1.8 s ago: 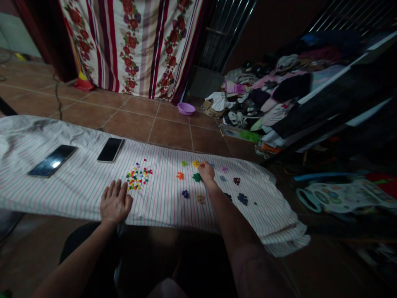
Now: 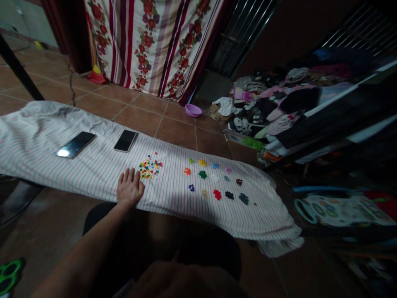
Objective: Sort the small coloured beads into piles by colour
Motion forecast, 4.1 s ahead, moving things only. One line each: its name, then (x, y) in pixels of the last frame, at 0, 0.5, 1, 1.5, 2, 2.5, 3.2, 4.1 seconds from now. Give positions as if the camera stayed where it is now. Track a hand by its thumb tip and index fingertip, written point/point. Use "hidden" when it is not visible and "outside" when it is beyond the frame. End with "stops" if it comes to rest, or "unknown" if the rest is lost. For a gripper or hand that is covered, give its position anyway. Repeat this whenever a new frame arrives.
yellow bead: hidden hidden hidden (158, 166) (168, 167) (201, 163) (204, 165) hidden

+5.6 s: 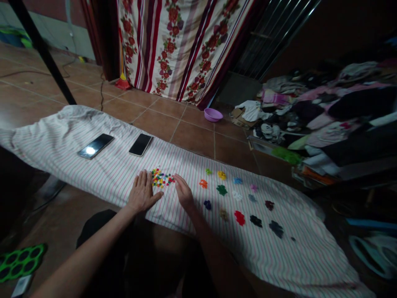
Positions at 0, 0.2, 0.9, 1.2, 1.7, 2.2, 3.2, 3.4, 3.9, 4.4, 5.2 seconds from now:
pile of mixed coloured beads: (163, 179) (164, 179) (169, 180) (172, 184) (176, 183) (179, 188) (177, 190) stops
red bead: hidden hidden hidden hidden hidden hidden hidden hidden (180, 191) (184, 191) (245, 210)
left hand: (161, 193)/(151, 173) (164, 188)/(157, 167) (171, 190)/(170, 172) (177, 193)/(176, 174) (181, 189)/(184, 183) (179, 197)/(186, 189) (176, 187)/(178, 179) (176, 186)/(179, 179) (178, 192)/(182, 181) (177, 204)/(180, 181) (176, 199)/(181, 185)
right hand: (177, 183)/(171, 177) (179, 181)/(174, 175) (179, 185)/(178, 188) (182, 186)/(181, 189) (187, 184)/(187, 187) (191, 189)/(188, 190) (188, 186)/(189, 194) (192, 189)/(187, 186) (183, 193)/(180, 191) (187, 194)/(184, 193) (246, 213)/(244, 211)

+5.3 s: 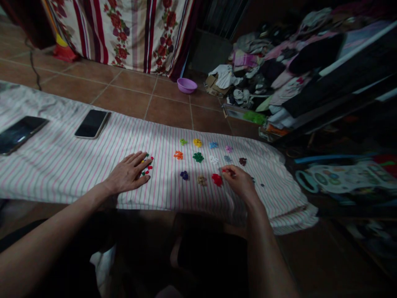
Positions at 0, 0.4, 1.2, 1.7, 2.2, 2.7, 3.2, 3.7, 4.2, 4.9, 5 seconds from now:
red bead: hidden hidden hidden hidden hidden (150, 166) (156, 161) (167, 158) (210, 165) (217, 170) (217, 169)
right hand: (224, 173)/(221, 172) (222, 176)/(216, 174) (223, 175)/(214, 175) (189, 166)/(189, 168) (157, 168)/(155, 167) (154, 168)/(151, 168) (160, 165)/(153, 163) (170, 161)/(165, 160) (215, 168)/(210, 167) (223, 172)/(215, 171) (222, 172)/(215, 170)

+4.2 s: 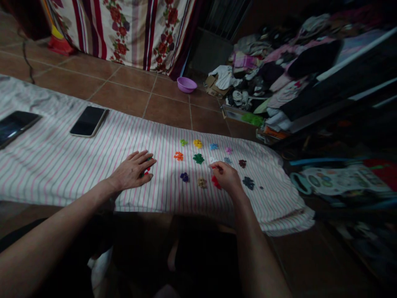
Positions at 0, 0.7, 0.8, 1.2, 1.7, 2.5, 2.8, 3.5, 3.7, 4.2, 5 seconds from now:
red bead: hidden hidden hidden hidden hidden (152, 164) (158, 161) (189, 158) (205, 163) (217, 172) (216, 174)
right hand: (216, 169)/(211, 168) (223, 174)/(215, 173) (222, 174)/(216, 171) (217, 164)/(212, 162) (159, 168)/(154, 168) (156, 167)/(152, 168) (161, 164)/(158, 165) (192, 162)/(189, 161) (208, 166)/(205, 165) (221, 175)/(216, 174) (224, 176)/(215, 175)

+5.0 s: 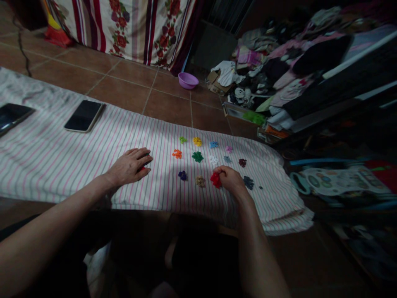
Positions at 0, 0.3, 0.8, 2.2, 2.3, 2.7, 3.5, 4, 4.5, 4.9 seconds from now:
red bead: hidden hidden hidden (146, 166) (150, 165) (190, 157) (216, 173) hidden hidden hidden
left hand: (149, 168)/(152, 160) (149, 168)/(152, 160) (148, 174)/(153, 159) (142, 162)/(149, 156) (145, 166)/(151, 157) (146, 171)/(150, 159) (146, 168)/(150, 159) (142, 161)/(150, 158) (136, 159)/(147, 156) (135, 159)/(146, 155)
right hand: (223, 175)/(214, 173) (221, 174)/(214, 173) (202, 159)/(194, 156) (149, 168)/(146, 170) (153, 167)/(150, 169) (194, 161)/(189, 159) (220, 177)/(216, 176) (186, 164)/(183, 168) (166, 158)/(163, 162) (183, 156)/(179, 157)

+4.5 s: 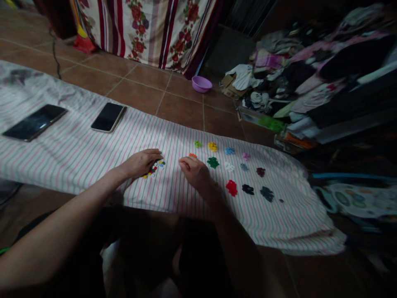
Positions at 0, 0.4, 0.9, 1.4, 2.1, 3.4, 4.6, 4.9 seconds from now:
dark purple bead: hidden hidden hidden hidden hidden (157, 157) (153, 154) (165, 156)
left hand: (153, 161)/(163, 159) (152, 161)/(163, 158) (156, 161)/(163, 158) (156, 161)/(163, 157) (156, 160)/(163, 158) (137, 161)/(147, 156) (139, 160)/(147, 158) (141, 159)/(146, 157)
right hand: (183, 163)/(179, 166) (201, 162)/(196, 162) (196, 177)/(194, 171) (193, 185)/(187, 178) (189, 186)/(184, 182) (161, 159)/(156, 159) (155, 157)/(153, 158) (170, 161)/(164, 159)

